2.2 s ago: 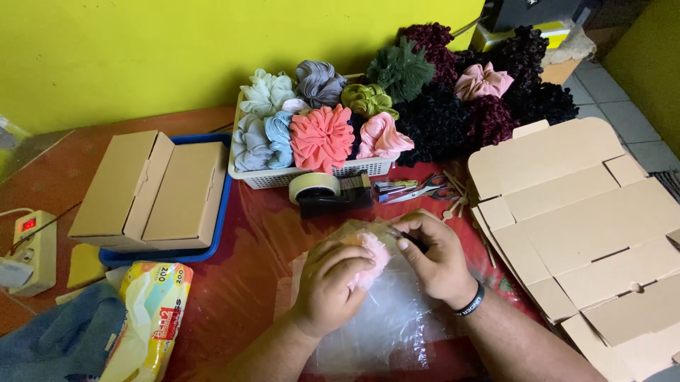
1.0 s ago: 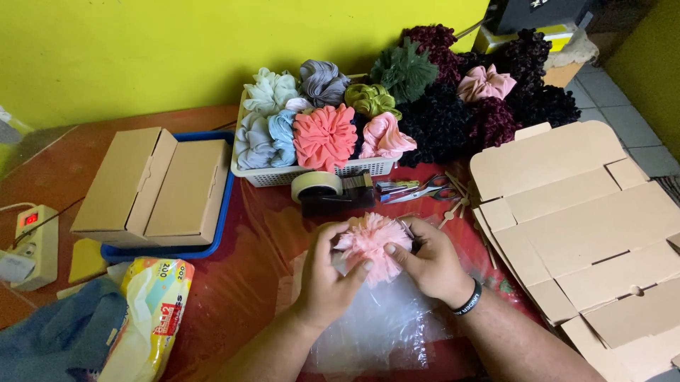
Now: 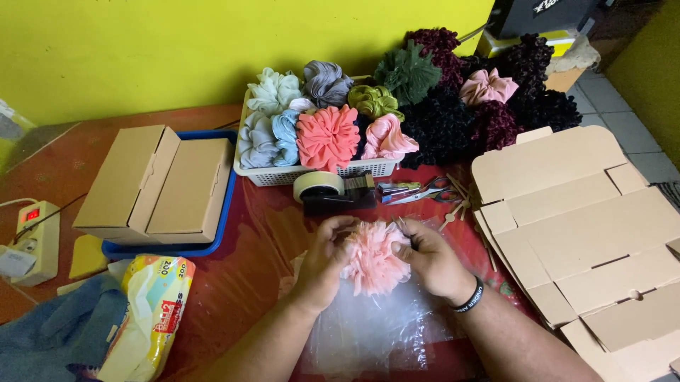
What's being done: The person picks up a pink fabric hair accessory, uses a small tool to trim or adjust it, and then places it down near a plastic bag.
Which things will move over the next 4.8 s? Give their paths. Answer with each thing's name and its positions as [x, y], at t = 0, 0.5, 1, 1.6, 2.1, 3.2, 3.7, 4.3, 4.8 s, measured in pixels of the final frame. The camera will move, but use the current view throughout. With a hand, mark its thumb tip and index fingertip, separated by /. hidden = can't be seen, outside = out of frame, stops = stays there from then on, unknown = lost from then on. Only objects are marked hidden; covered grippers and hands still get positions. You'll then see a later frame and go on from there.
left hand: [354, 245]/[353, 218] [358, 244]/[355, 236] [369, 263]/[374, 250] [361, 245]/[368, 228] [367, 250]/[361, 241] [369, 256]/[362, 233] [371, 259]/[364, 230] [367, 250]/[353, 230] [353, 243]/[359, 230]
right hand: [389, 244]/[384, 240] [386, 243]/[380, 227] [384, 254]/[380, 231] [389, 241]/[384, 225] [382, 247]/[383, 223] [384, 245]/[382, 238] [383, 242]/[381, 235] [379, 248]/[380, 225] [381, 242]/[381, 229]

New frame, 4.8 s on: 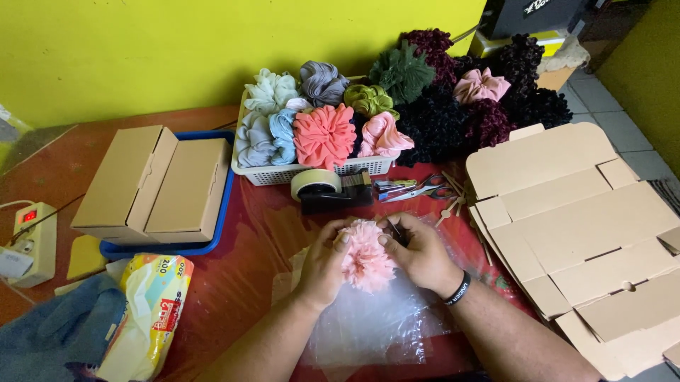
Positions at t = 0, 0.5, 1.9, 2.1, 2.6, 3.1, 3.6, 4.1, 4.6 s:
small black thread snips: [396, 232] [411, 249] [396, 255] [395, 252] [398, 246] [402, 232] [392, 226] stops
left hand: [351, 239]/[357, 227] [354, 238]/[353, 245] [365, 247]/[361, 250] [366, 249]/[364, 248] [363, 244]/[367, 225] [378, 271]/[367, 232] [366, 264]/[367, 230] [371, 261]/[371, 243] [362, 257]/[375, 254]
right hand: [379, 239]/[378, 226] [394, 252]/[396, 245] [368, 257]/[372, 244] [371, 253]/[374, 248] [375, 244]/[375, 243] [381, 237]/[376, 225] [370, 254]/[370, 229] [386, 234]/[378, 221] [388, 241]/[373, 239]

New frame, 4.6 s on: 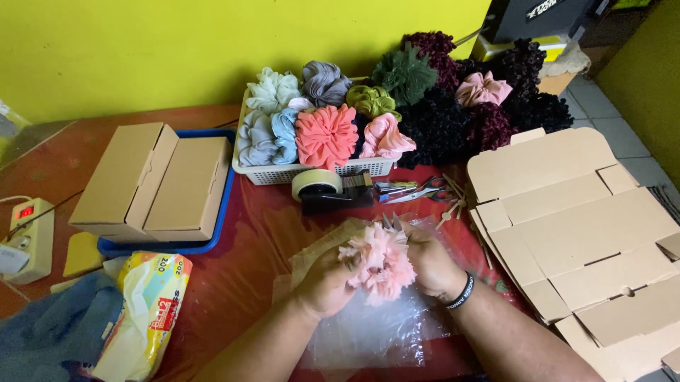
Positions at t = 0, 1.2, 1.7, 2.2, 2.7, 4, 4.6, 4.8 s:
light pink frilly scrunchie: [377, 261] [368, 251] [366, 254] [368, 263] [362, 259] [364, 247] [363, 256] [365, 261]
small black thread snips: [392, 225] [402, 234] [405, 230] [408, 229] [405, 232] [396, 238] [397, 230] [399, 233]
left hand: [363, 257]/[376, 254] [369, 256]/[372, 242] [354, 241]/[360, 235] [354, 243]/[362, 238] [351, 244]/[360, 229] [371, 260]/[351, 213] [367, 255]/[362, 240] [369, 255]/[366, 241]
right hand: [389, 241]/[374, 240] [383, 235]/[381, 232] [389, 238]/[384, 225] [398, 241]/[390, 219] [392, 241]/[385, 222] [378, 246]/[377, 234] [397, 237]/[386, 226] [393, 238]/[383, 221]

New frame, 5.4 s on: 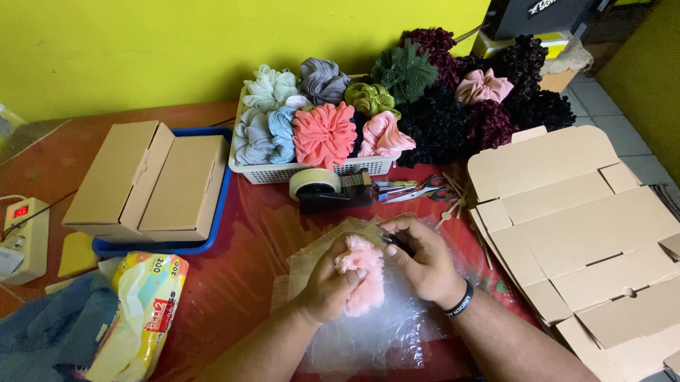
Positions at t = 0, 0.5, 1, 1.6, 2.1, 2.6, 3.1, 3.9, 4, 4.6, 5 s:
light pink frilly scrunchie: [361, 274] [363, 280] [363, 280] [362, 264] [364, 254] [367, 257] [367, 263] [366, 267] [368, 269] [363, 265] [364, 265]
small black thread snips: [396, 242] [408, 243] [414, 232] [391, 250] [400, 233] [400, 235] [398, 243] [399, 247] [402, 245] [401, 236] [400, 238]
left hand: [362, 269]/[371, 247] [353, 270]/[369, 227] [354, 268]/[371, 228] [357, 265]/[358, 222] [346, 241]/[356, 229] [345, 247]/[356, 238] [362, 250]/[367, 243] [373, 263]/[375, 255] [374, 259]/[377, 250] [363, 252]/[365, 243] [365, 256]/[365, 243]
right hand: [388, 246]/[384, 227] [386, 253]/[380, 240] [395, 233]/[395, 247] [372, 258]/[381, 257] [382, 236]/[382, 242] [382, 238]/[383, 239] [379, 245]/[384, 247] [373, 254]/[374, 245] [376, 248]/[376, 247] [396, 248]/[385, 221] [395, 243]/[378, 221]

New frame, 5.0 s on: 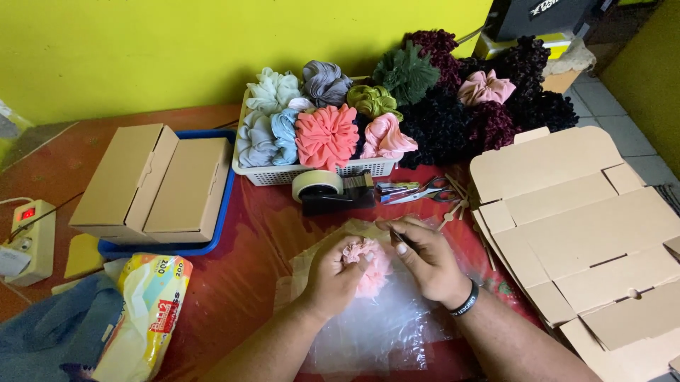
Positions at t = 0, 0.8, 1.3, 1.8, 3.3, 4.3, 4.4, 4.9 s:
light pink frilly scrunchie: [367, 266] [360, 253] [365, 254] [366, 256] [367, 262] [370, 282] stops
left hand: [368, 257]/[368, 244] [352, 241]/[353, 233] [353, 246]/[354, 239] [366, 263]/[363, 230] [353, 245]/[366, 234] [368, 256]/[373, 259] stops
right hand: [398, 244]/[381, 222] [383, 253]/[384, 231] [380, 252]/[382, 228] [385, 251]/[387, 247] [386, 251]/[382, 231] [400, 242]/[391, 221] [400, 245]/[392, 225] [395, 251]/[385, 230]

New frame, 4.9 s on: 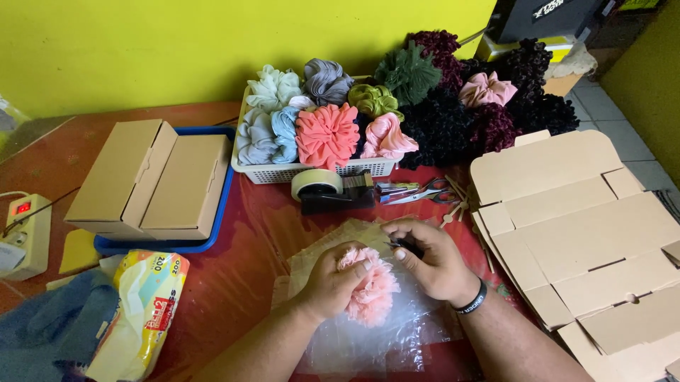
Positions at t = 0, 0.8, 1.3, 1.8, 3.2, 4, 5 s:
light pink frilly scrunchie: [369, 285] [363, 308] [361, 317] [361, 320] [363, 322] [363, 321] [367, 296]
small black thread snips: [404, 245] [394, 261] [392, 269] [391, 274] [390, 275] [390, 275] [400, 252]
left hand: [369, 260]/[376, 261] [367, 286]/[361, 294] [369, 294]/[365, 298] [369, 297]/[365, 301] [372, 298]/[365, 303] [371, 298]/[367, 301] [369, 274]/[364, 281]
right hand: [395, 252]/[385, 231] [392, 275]/[374, 260] [390, 283]/[372, 270] [390, 287]/[372, 275] [389, 288]/[371, 278] [387, 287]/[373, 277] [395, 262]/[380, 250]

